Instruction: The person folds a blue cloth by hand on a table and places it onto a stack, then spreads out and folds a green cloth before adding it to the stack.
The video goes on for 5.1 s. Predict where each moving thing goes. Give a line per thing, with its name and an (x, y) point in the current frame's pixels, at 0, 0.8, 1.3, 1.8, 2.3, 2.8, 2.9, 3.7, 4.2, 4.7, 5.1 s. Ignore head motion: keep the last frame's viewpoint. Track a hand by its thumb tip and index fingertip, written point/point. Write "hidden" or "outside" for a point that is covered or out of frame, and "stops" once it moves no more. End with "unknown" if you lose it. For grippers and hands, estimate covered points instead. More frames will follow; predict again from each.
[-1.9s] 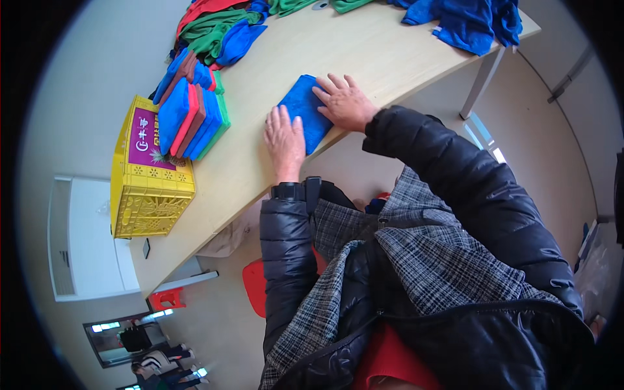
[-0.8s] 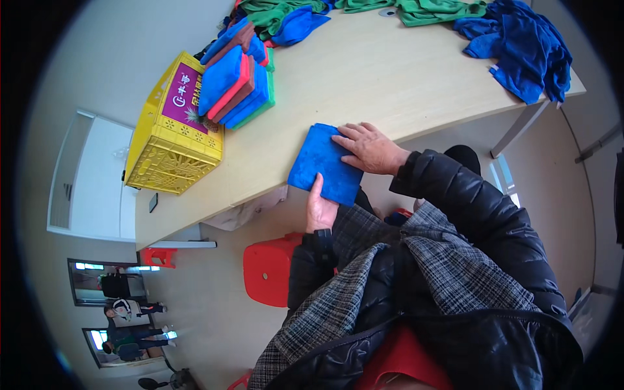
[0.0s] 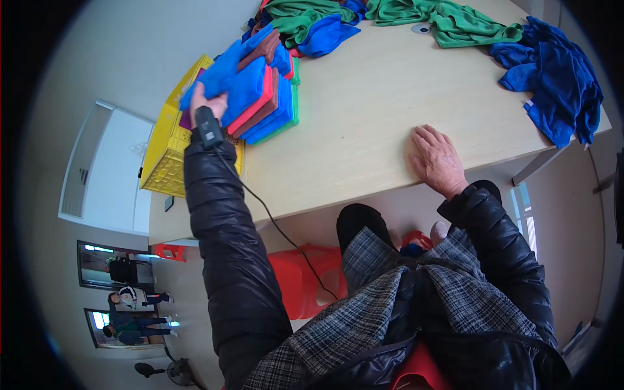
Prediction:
blue microfiber cloth: (220, 74) (235, 88) stops
blue microfiber cloth: (327, 35) (327, 35) (327, 35) (323, 35) (403, 84) (397, 124) (384, 132) (382, 149) (377, 132) (407, 109) (341, 156)
left hand: (198, 80)/(210, 74) (336, 114)/(337, 117) (331, 64)/(328, 61) (324, 57)/(320, 56) (385, 122)/(384, 123) (346, 105)/(351, 106) (333, 90)/(337, 89) (331, 103)/(327, 111) (318, 134)/(312, 134) (254, 160)/(251, 163) (196, 194)/(199, 185)
right hand: (417, 156)/(417, 135) (427, 148)/(430, 141) (465, 141)/(468, 117) (460, 144)/(464, 117) (459, 136)/(465, 115) (435, 135)/(437, 131) (437, 103)/(438, 103) (425, 92)/(418, 73) (454, 20)/(447, 23) unknown

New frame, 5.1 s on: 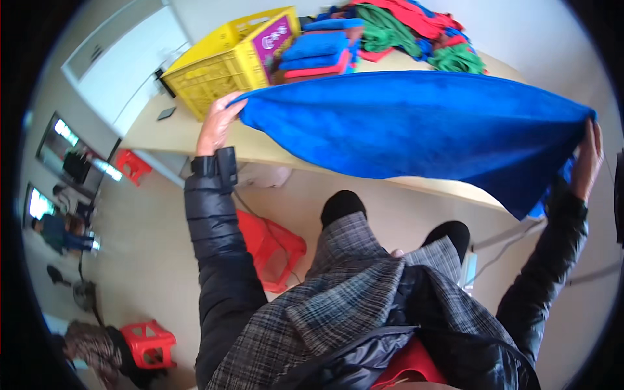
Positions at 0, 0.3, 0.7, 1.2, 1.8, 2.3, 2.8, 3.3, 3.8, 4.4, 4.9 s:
blue microfiber cloth: (414, 127) (377, 132) (377, 136) (386, 148) (411, 157) (413, 149) (392, 168) (436, 127) (458, 104) (484, 94) (429, 146)
left hand: (246, 98)/(250, 95) (251, 76)/(261, 73) (277, 76)/(270, 90) (351, 88)/(349, 90) (405, 140)/(397, 148) (421, 157)/(411, 161) (383, 114)/(383, 113) (380, 32)/(377, 33) outside (413, 13)/(415, 12) (386, 151)/(386, 147)
right hand: (588, 137)/(590, 115) (550, 118)/(550, 100) (516, 100)/(513, 94) (458, 104)/(457, 105) (413, 151)/(417, 150) (412, 165)/(419, 158) (424, 180)/(427, 173) (523, 138)/(526, 131) (558, 107)/(555, 106) (560, 117)/(562, 110) (391, 172)/(392, 171)

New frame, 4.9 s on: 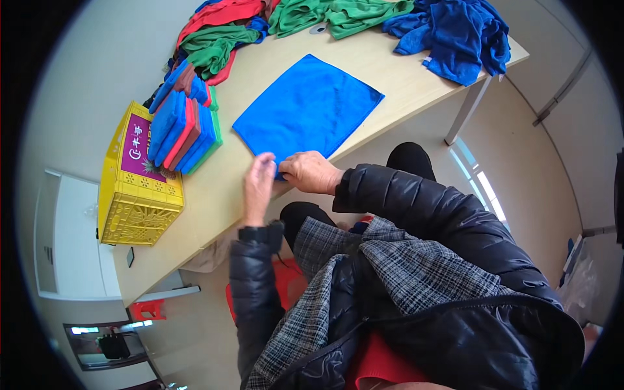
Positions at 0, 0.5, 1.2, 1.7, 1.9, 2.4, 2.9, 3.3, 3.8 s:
blue microfiber cloth: (307, 112) (298, 118) (286, 132) (291, 129) stops
left hand: (268, 161)/(268, 155) (286, 191)/(283, 183) (253, 208)/(252, 199) (296, 137)/(296, 121) (320, 111)/(318, 96) (310, 78)/(302, 68) (286, 111)/(274, 97) (253, 122)/(241, 116) (275, 151)/(262, 139)
right hand: (286, 174)/(287, 172) (303, 159)/(299, 143) (354, 121)/(356, 106) (324, 144)/(320, 125) (331, 147)/(328, 129) (334, 149)/(330, 131) (337, 146)/(333, 128) (342, 142)/(331, 127) (306, 134)/(298, 120)

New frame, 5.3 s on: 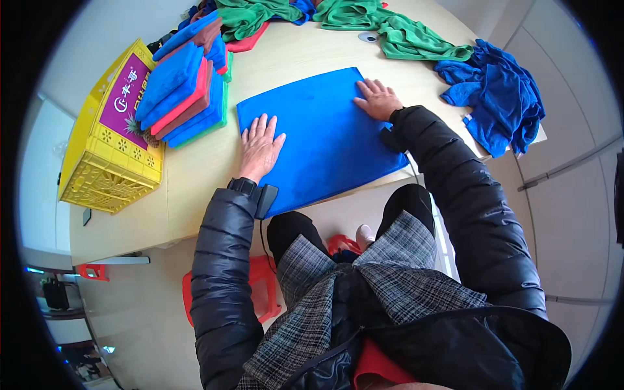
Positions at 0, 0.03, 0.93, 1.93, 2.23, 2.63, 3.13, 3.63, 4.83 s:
blue microfiber cloth: (319, 137) (319, 137) (319, 137) (319, 137) (319, 137) (322, 154) (313, 139) (313, 140) (329, 152)
left hand: (283, 136)/(273, 116) (283, 137)/(273, 116) (274, 106)/(261, 94) (289, 186)/(275, 160) (279, 212)/(281, 186) (266, 223)/(272, 213) (246, 141)/(244, 139) (249, 153)/(233, 141) (285, 166)/(282, 152)
right hand: (352, 102)/(356, 82) (357, 99)/(363, 81) (340, 87)/(346, 71) (362, 152)/(364, 129) (369, 184)/(373, 144) (400, 182)/(389, 169) (371, 106)/(373, 102) (376, 118)/(383, 112) (334, 168)/(338, 148)

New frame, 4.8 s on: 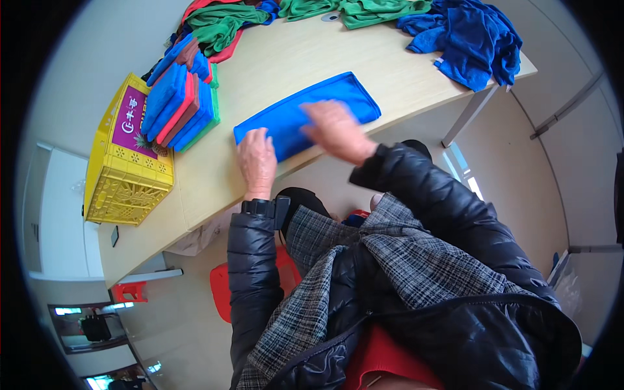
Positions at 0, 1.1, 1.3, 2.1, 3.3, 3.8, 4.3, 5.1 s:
left hand: (270, 139)/(264, 128) (245, 146)/(233, 137) (277, 128)/(268, 111) (289, 130)/(277, 115) (332, 135)/(334, 124) (300, 121)/(298, 111) unknown
right hand: (307, 129)/(308, 111) (351, 93)/(357, 75) (312, 114)/(313, 94) (378, 102)/(380, 84) (386, 103)/(376, 90) (332, 101)/(332, 84) (336, 106)/(340, 85) (320, 109)/(322, 88)

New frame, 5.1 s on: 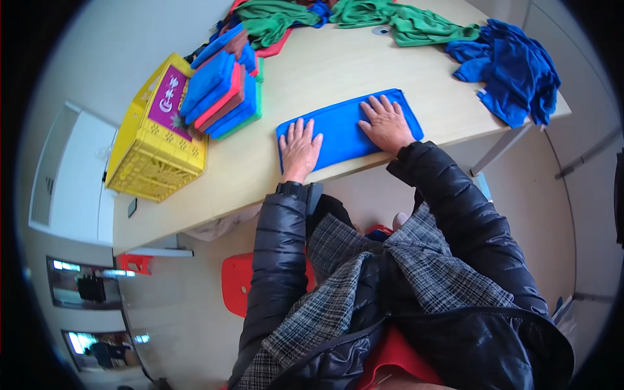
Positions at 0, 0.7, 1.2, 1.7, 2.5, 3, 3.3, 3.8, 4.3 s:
left hand: (320, 137)/(307, 121) (298, 154)/(278, 142) (102, 208)/(87, 197) unknown
right hand: (361, 123)/(365, 103) (369, 135)/(365, 115) unknown

